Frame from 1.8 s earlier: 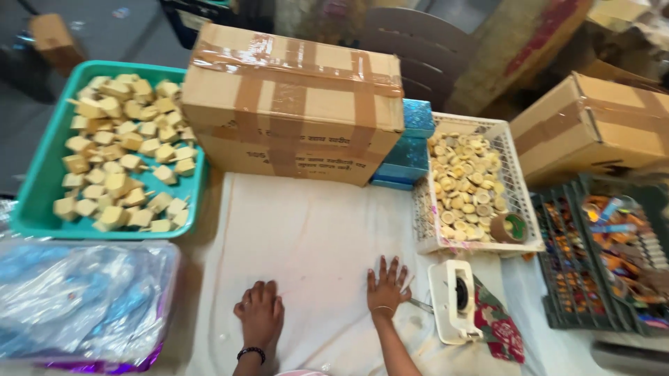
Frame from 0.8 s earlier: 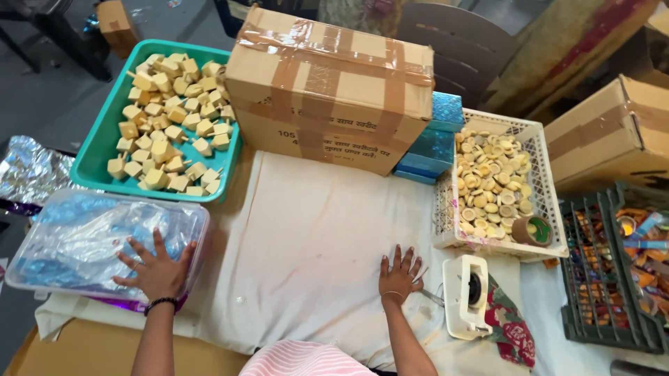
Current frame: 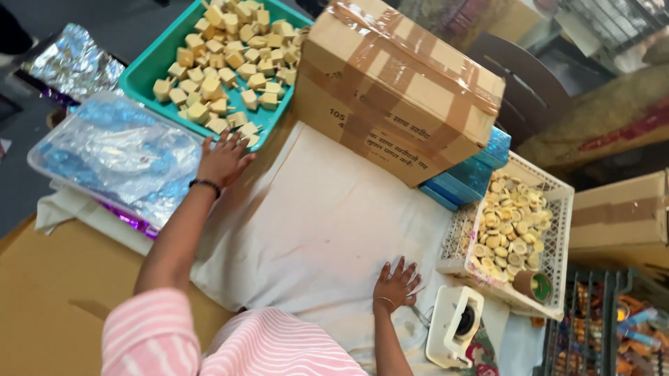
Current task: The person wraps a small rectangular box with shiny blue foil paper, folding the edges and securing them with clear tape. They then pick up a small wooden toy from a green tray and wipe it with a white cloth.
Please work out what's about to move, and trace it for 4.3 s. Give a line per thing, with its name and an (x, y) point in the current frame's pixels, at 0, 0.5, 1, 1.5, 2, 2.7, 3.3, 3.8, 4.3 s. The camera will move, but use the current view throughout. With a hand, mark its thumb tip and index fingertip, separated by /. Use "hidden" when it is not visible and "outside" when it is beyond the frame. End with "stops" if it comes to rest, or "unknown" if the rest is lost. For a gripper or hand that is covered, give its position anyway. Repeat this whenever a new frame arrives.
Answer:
wooden spinning top: hidden hidden hidden hidden hidden hidden (334, 245) (343, 258) (342, 254)
wooden spinning top: hidden hidden hidden hidden hidden (275, 123) (307, 165) stops
left hand: (252, 157)/(247, 140) (262, 137)/(257, 132) (265, 143)/(253, 116) (263, 131)/(252, 120) (263, 120)/(251, 119) (273, 122)/(276, 101) (329, 247)/(329, 233) (343, 267)/(344, 253) (340, 257)/(343, 248)
right hand: (387, 264)/(404, 256) (389, 263)/(407, 255) (393, 265)/(410, 257) (393, 267)/(409, 259) (394, 269)/(410, 261) (389, 270)/(406, 262) (388, 266)/(392, 256) (355, 258)/(351, 245) (351, 259)/(346, 250)

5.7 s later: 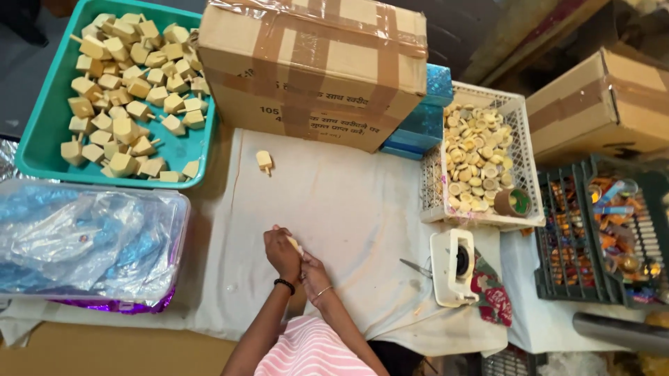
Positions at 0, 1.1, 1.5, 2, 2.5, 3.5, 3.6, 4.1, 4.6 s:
wooden spinning top: (295, 245) (316, 254) (324, 257) (345, 254) (335, 245) (343, 252) (344, 251) (353, 254) (343, 250)
small white cloth: hidden (329, 256) (334, 259) (356, 244) (344, 241) (347, 242) (348, 243) (366, 240) (347, 234)
left hand: (279, 228)/(292, 236) (328, 257)/(329, 243) (331, 270)/(336, 261) (339, 265)/(339, 250) (342, 255)/(345, 265) (340, 249)/(340, 269) (342, 251)/(344, 270) (345, 254)/(343, 269) (340, 254)/(341, 264)
right hand: (297, 262)/(291, 249) (333, 250)/(327, 245) (339, 241)/(335, 243) (368, 236)/(350, 236) (350, 223)/(336, 225) (352, 230)/(344, 232) (355, 229)/(347, 233) (383, 232)/(363, 232) (351, 229)/(341, 233)

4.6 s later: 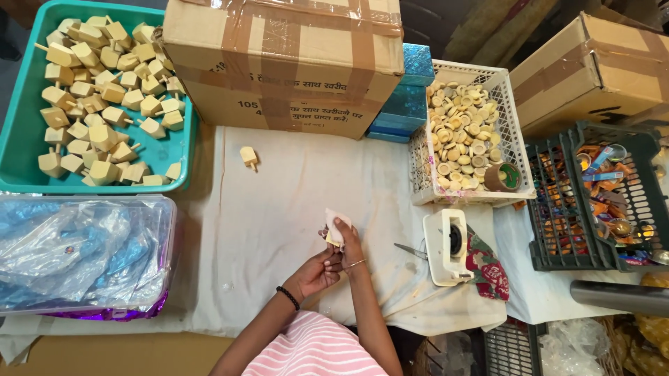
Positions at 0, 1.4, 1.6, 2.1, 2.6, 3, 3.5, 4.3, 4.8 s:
wooden spinning top: (332, 239) (339, 245) (342, 244) (326, 241) (354, 217) (357, 207) (355, 206) (346, 213) (346, 213)
wooden spinning top: (249, 157) (249, 157) (249, 157) (249, 157) (249, 157) (249, 157) (246, 153) (321, 240) (322, 239)
small white cloth: (336, 223) (345, 229) (345, 225) (340, 234) (359, 230) (355, 226) (353, 225) (344, 237) (331, 237)
left hand: (331, 243)/(332, 254) (331, 251)/(331, 255) (334, 252)/(337, 260) (327, 245)/(333, 256) (300, 244)/(307, 248) (297, 243)/(304, 246) (262, 165)/(264, 157) (319, 251)/(316, 256) (310, 246)/(313, 233)
right hand: (339, 218)/(330, 222) (345, 223)/(340, 228) (356, 222)/(339, 227) (334, 231)/(332, 226) (370, 237)/(361, 230) (352, 245)/(351, 237) (351, 244)/(349, 236) (349, 242)/(344, 244) (330, 246)/(338, 241)

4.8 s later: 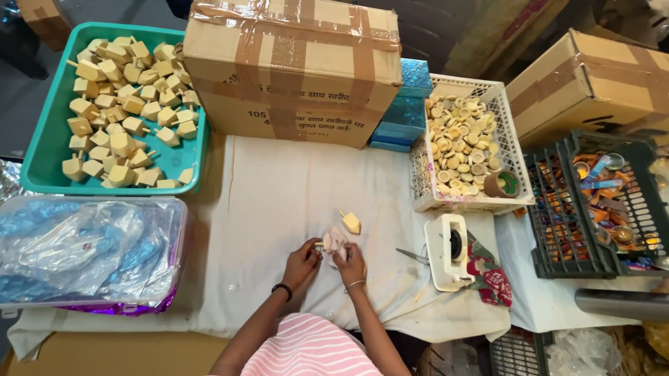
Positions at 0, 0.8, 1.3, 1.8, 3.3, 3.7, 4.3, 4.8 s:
wooden spinning top: (327, 243) hidden hidden hidden (271, 246) (269, 242) (316, 237) (306, 226)
small white cloth: (337, 244) (331, 244) (340, 248) (332, 239) (291, 256) (290, 254) (322, 218) (316, 220)
left hand: (316, 252)/(319, 240) (329, 257)/(330, 263) (335, 264)/(337, 270) (331, 258)/(339, 262) (265, 255)/(264, 250) (265, 249)/(264, 247) (314, 247)/(319, 245) (309, 242)/(314, 239)
right hand: (335, 253)/(343, 248) (334, 246)/(338, 232) (341, 237)/(342, 243) (346, 234)/(344, 223) (299, 246)/(298, 252) (302, 242)/(303, 246) (318, 213)/(316, 220) (313, 216)/(305, 217)

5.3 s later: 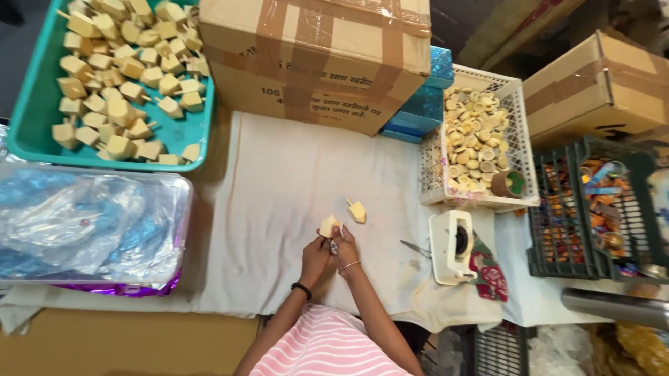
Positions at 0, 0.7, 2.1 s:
wooden spinning top: (328, 227) (337, 228) (312, 227)
small white cloth: (336, 240) (352, 233) (325, 258)
left hand: (327, 241)/(330, 238) (342, 241)/(331, 211) (320, 232)/(307, 213)
right hand: (336, 224)/(327, 222) (343, 225)/(342, 226) (325, 228)/(314, 237)

